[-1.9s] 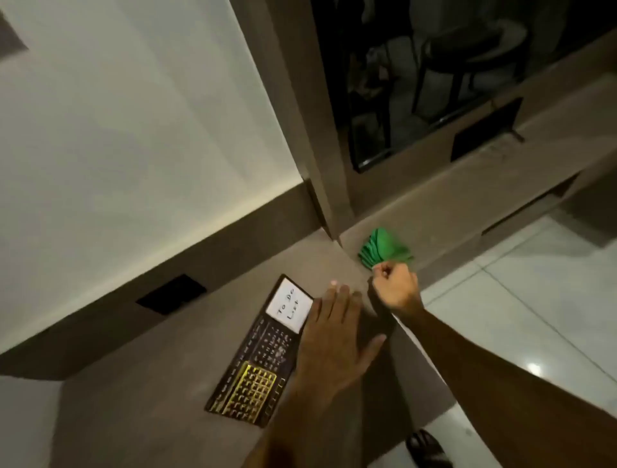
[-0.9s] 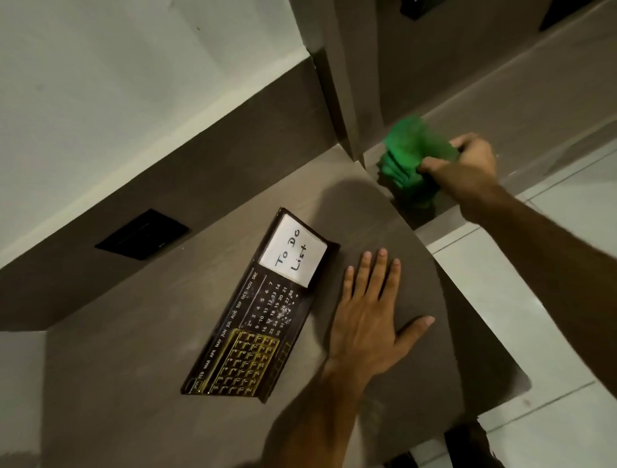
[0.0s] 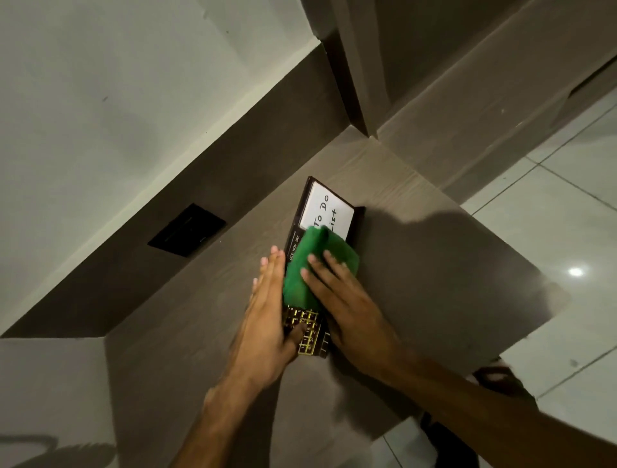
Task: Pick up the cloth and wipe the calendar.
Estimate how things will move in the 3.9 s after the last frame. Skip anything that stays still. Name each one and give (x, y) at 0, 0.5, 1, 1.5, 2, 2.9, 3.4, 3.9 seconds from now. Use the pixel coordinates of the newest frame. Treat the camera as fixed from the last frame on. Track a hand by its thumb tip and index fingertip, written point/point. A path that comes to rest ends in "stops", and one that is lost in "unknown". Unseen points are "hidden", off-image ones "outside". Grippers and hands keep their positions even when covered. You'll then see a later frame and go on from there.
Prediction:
green cloth: (318, 265) (338, 255) (347, 251) (366, 217) (361, 231) (341, 297) (315, 260) (318, 281)
left hand: (301, 327)/(277, 250) (304, 324)/(278, 246) (302, 325)/(277, 247) (309, 319)/(276, 246) (320, 317)/(275, 245) (303, 324)/(277, 246) stops
right hand: (319, 310)/(305, 267) (359, 292)/(328, 251) (359, 278)/(332, 251) (367, 267)/(351, 219) (363, 276)/(345, 229) (346, 340)/(322, 301) (337, 282)/(311, 250) (339, 303)/(307, 276)

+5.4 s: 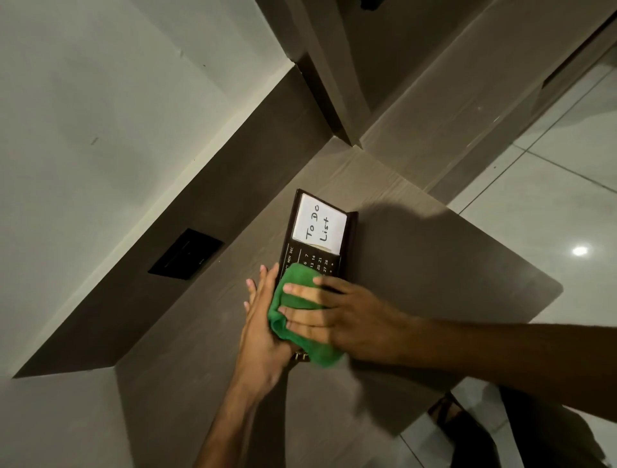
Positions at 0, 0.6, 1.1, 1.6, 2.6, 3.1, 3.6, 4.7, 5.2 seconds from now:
green cloth: (305, 312) (307, 282) (329, 266) (344, 282) (340, 257) (348, 245) (345, 247) (353, 199) (347, 212)
left hand: (307, 335)/(273, 266) (301, 350)/(278, 260) (302, 347)/(276, 259) (311, 346)/(275, 256) (306, 346)/(272, 258) stops
right hand: (325, 339)/(288, 321) (328, 314)/(287, 284) (349, 290)/(315, 260) (360, 314)/(332, 290) (361, 274)/(329, 249) (357, 270)/(334, 232) (359, 267)/(332, 245) (357, 234)/(349, 186) (349, 251)/(342, 202)

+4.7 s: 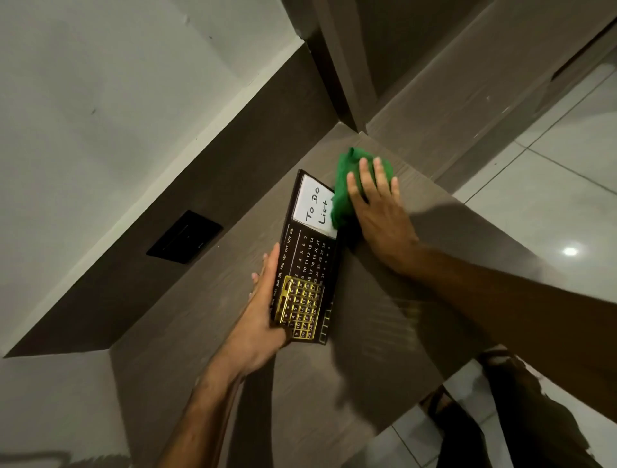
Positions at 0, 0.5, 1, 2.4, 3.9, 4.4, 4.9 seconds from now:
green cloth: (359, 185) (351, 199) (326, 314) (323, 301) (316, 285) (315, 210) (339, 252)
left hand: (304, 330)/(278, 242) (306, 332)/(276, 245) (308, 335)/(275, 244) (309, 334)/(277, 244) (303, 338)/(282, 242) (313, 336)/(281, 239) (317, 335)/(280, 238)
right hand: (361, 222)/(355, 172) (351, 238)/(347, 188) (336, 348)/(313, 310) (336, 332)/(309, 299) (337, 305)/(306, 284) (340, 228)/(303, 199) (358, 285)/(331, 249)

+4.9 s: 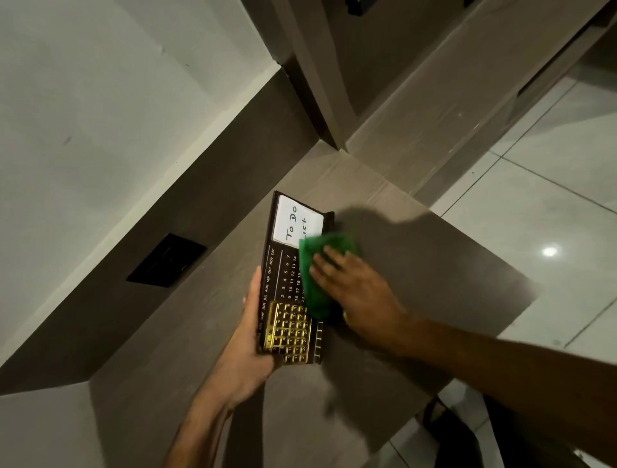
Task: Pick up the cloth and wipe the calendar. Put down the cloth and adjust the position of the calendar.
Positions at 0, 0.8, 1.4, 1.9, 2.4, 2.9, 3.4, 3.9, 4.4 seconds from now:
green cloth: (324, 270) (332, 335) (425, 142) (387, 149) stops
brown desk calendar with to-do note: (293, 280) (293, 281) (290, 284) (290, 284) (290, 284) (289, 281) (264, 299) (235, 289) (232, 285)
left hand: (303, 360)/(262, 262) (307, 360)/(260, 263) (384, 245)/(344, 199) (412, 243)/(372, 208) (411, 243)/(373, 214) (349, 328)/(270, 279) (272, 363)/(186, 338) (225, 354)/(147, 328) (222, 348)/(145, 321)
right hand: (343, 303)/(315, 268) (366, 327)/(321, 307) (438, 161)/(431, 135) (401, 157)/(409, 146) (360, 193)/(346, 181) (329, 254)/(292, 205) (331, 276)/(312, 239) (305, 275)/(292, 252) (298, 270)/(289, 248)

